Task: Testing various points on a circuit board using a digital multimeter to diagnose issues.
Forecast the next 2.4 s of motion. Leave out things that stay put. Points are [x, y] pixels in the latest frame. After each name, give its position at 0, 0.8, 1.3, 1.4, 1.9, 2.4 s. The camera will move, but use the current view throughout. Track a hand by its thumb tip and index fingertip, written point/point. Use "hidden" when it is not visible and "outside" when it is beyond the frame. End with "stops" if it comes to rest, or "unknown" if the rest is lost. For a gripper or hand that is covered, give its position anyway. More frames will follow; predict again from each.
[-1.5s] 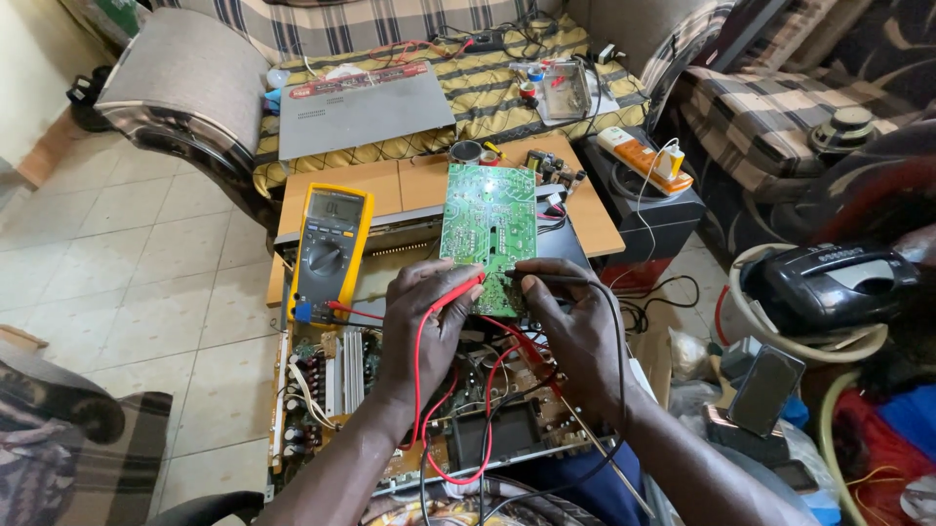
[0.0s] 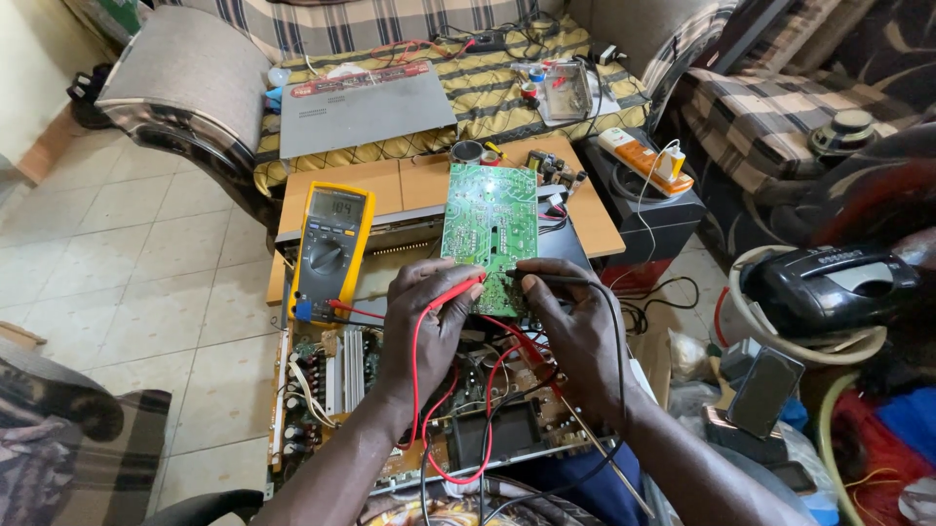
red multimeter probe: [459, 289] [465, 295] [456, 291] [456, 291] [452, 288] [439, 283]
black multimeter probe: [550, 278] [570, 271] [580, 269] stops
left hand: [478, 289]/[478, 271] [485, 294]/[485, 275] [474, 291]/[476, 272] [473, 290]/[474, 274] [471, 286]/[473, 272] [459, 285]/[460, 264]
right hand: [525, 274]/[516, 259] [551, 266]/[537, 256] [560, 263]/[546, 257] [562, 262]/[548, 257] [564, 261]/[551, 246] [532, 288]/[546, 247]

